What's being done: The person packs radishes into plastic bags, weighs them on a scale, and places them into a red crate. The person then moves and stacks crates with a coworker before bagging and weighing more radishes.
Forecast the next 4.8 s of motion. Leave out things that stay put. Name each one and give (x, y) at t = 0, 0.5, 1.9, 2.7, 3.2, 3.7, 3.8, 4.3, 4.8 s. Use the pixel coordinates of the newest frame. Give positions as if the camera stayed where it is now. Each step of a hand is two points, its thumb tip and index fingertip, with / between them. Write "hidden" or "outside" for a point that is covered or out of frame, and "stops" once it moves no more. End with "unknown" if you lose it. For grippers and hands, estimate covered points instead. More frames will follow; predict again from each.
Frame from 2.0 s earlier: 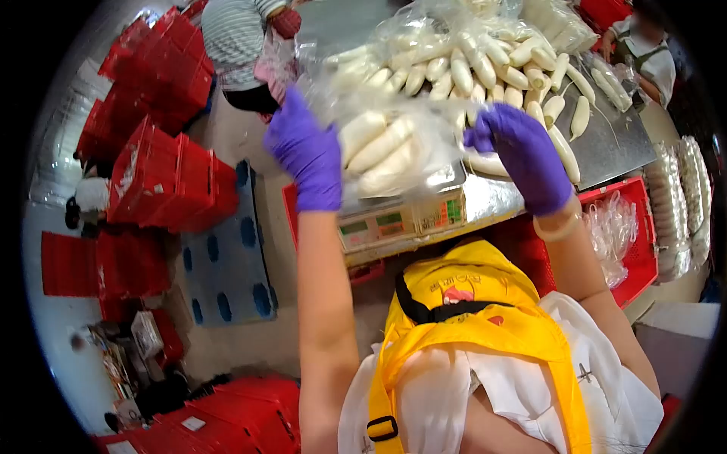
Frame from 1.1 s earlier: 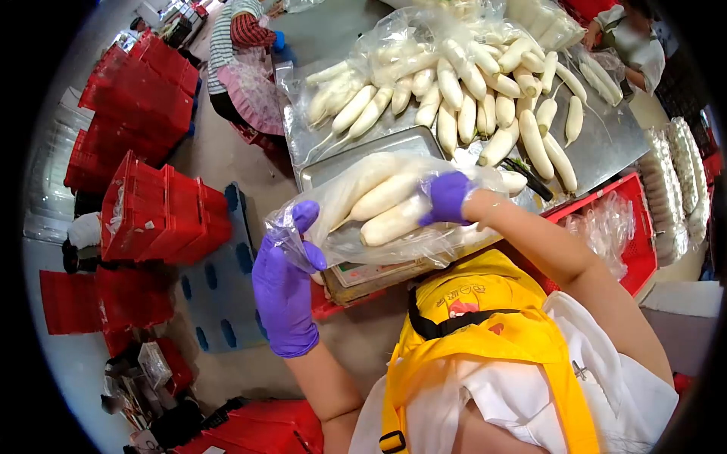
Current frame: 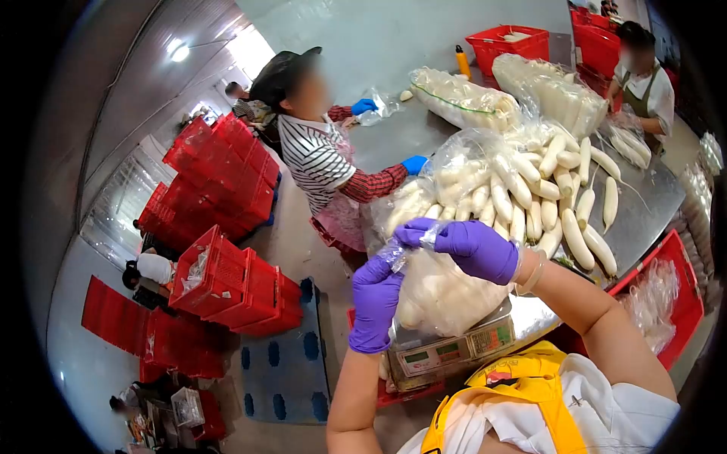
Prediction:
clear plastic bag of white radishes: (443, 289) (454, 309) (444, 297) (450, 303) (444, 300) (449, 304) (474, 292) (540, 312) (669, 312)
left hand: (404, 270)/(409, 247) (441, 288)/(442, 274) (386, 276)/(395, 263) (410, 278)/(409, 257) (403, 266)/(398, 248) (407, 265)/(398, 244) (429, 274)/(419, 247) (471, 336)/(465, 310) (646, 335)/(652, 324)
right hand: (434, 251)/(407, 234) (429, 278)/(412, 260) (473, 310)/(483, 299) (463, 269)/(440, 248) (463, 263)/(460, 269) (474, 305)/(477, 254) (447, 326)/(440, 281) (612, 289)/(609, 283) (699, 314)/(698, 310)

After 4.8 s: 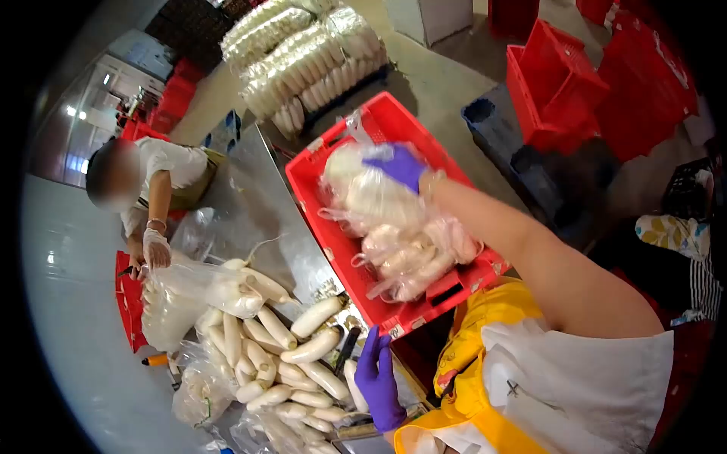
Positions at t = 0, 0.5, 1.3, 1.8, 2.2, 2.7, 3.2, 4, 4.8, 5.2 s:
clear plastic bag of white radishes: (373, 187) (407, 167) stops
red plastic crate of bagged radishes: (392, 218) (392, 218) (392, 218) (408, 221) (403, 220) (400, 215) (407, 214) (406, 226) (444, 209) (465, 199)
left hand: (386, 349)/(374, 331) (416, 361)/(412, 348) (417, 379)/(414, 365) (483, 321)/(470, 295) (479, 302)/(466, 290) (474, 296)/(461, 289) (489, 276)/(478, 275) (479, 305)/(469, 302) (621, 184)/(613, 185) (556, 273)/(537, 274)
right hand: (370, 166)/(366, 162) (442, 219)/(448, 207) (453, 215)/(456, 194) (579, 291)/(579, 273) (589, 357)/(587, 357) (614, 315)/(611, 314) (618, 299)/(617, 297) (616, 330)/(613, 326) (602, 332)/(600, 331) (632, 243)/(624, 236)

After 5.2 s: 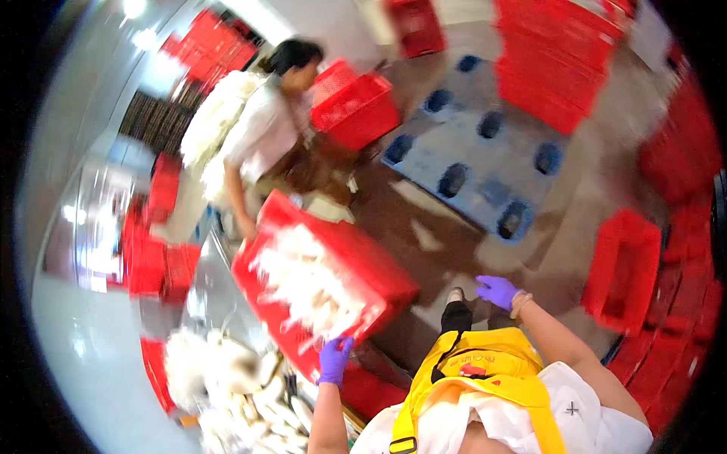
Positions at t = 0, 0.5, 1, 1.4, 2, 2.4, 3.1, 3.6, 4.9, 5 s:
red plastic crate of bagged radishes: (312, 284) (308, 281) (332, 250) (351, 226) (358, 232) (361, 237) (364, 245) (361, 249) (375, 257) (346, 249)
left hand: (351, 341)/(344, 340) (309, 363)/(307, 370) (307, 330)/(286, 336) (307, 309)/(284, 305) (291, 294)/(276, 285) (280, 275)/(269, 259) (276, 268)/(265, 250) (275, 256)/(275, 261) (288, 256)/(290, 257) (270, 257)/(274, 259)
right hand: (478, 293)/(478, 281) (345, 270)/(347, 262) (360, 300)/(364, 280) (378, 138)/(388, 121) (414, 171)/(423, 159) (436, 228)/(453, 210) (443, 267)/(458, 252) (434, 290)/(445, 277) (279, 282)/(285, 283) (270, 275)/(276, 277)

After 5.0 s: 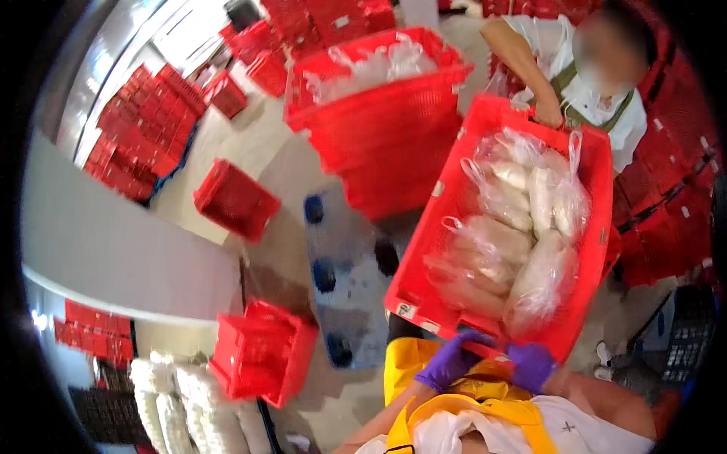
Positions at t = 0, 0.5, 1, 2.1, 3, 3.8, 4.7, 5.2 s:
red plastic crate of bagged radishes: (511, 227) (504, 162) (450, 80) (400, 73) (385, 65) (385, 52) (345, 45) (345, 45)
left hand: (483, 349)/(489, 341) (275, 124)/(318, 123) (261, 26)/(278, 26) (272, 37)/(280, 43) (271, 35)/(277, 37) (272, 56)/(280, 57) (292, 133)/(302, 129) (297, 151)/(307, 149)
right hand: (504, 370)/(510, 360) (393, 262)/(404, 208) (274, 50)/(297, 34) (277, 64)/(290, 54) (265, 51)/(276, 44) (260, 40)/(274, 20) (274, 271)/(278, 278) (291, 301)/(293, 302)

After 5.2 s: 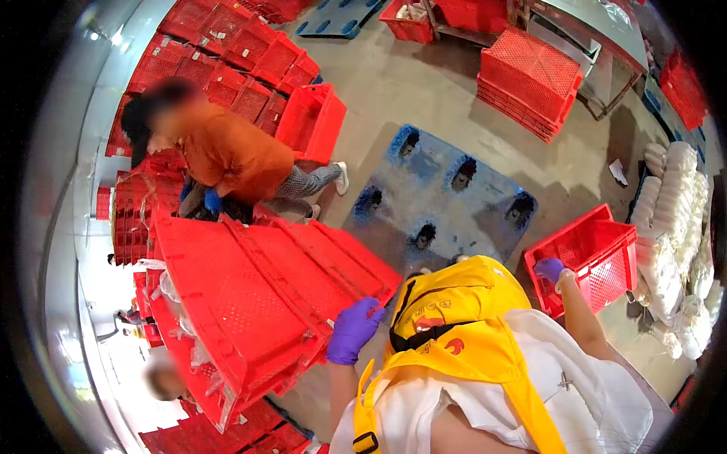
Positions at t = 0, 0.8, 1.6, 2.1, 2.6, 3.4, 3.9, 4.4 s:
left hand: (382, 311)/(374, 304) (340, 219)/(341, 214) (395, 152)/(397, 145) (417, 222)/(425, 216) (408, 200)/(415, 192) (421, 187)/(423, 179) (476, 263)/(482, 254) (493, 327)/(503, 320)
right hand: (538, 270)/(537, 271) (483, 305)/(487, 306) (387, 318)/(388, 318) (382, 315)/(383, 314) (405, 322)/(408, 322) (414, 317)/(420, 317) (387, 351)/(396, 351) (358, 291)/(361, 291)

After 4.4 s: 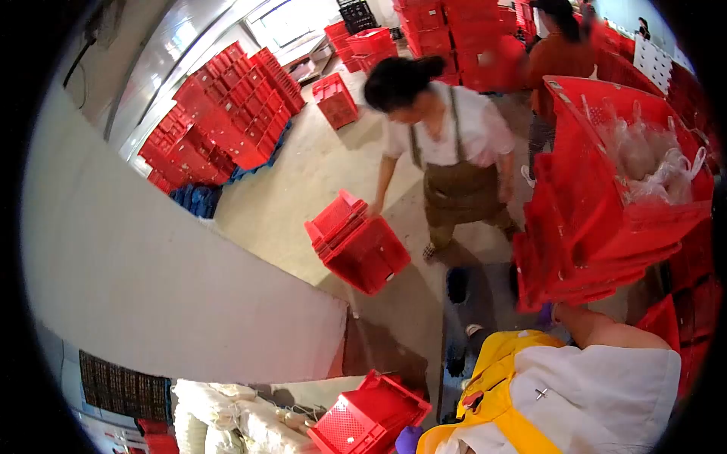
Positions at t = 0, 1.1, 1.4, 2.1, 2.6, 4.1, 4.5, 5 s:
left hand: (421, 421)/(417, 426) (431, 368)/(425, 376) (433, 378)/(426, 384) (432, 358)/(425, 363) (424, 391)/(416, 395) (384, 431)/(364, 432) (385, 431)/(364, 430) (410, 426)/(394, 424)
right hand: (557, 327)/(553, 325) (533, 291)/(531, 292) (527, 292)/(525, 289) (519, 274)/(517, 274) (502, 272)/(501, 272) (524, 321)/(521, 324) (487, 337)/(488, 336) (527, 314)/(529, 313)

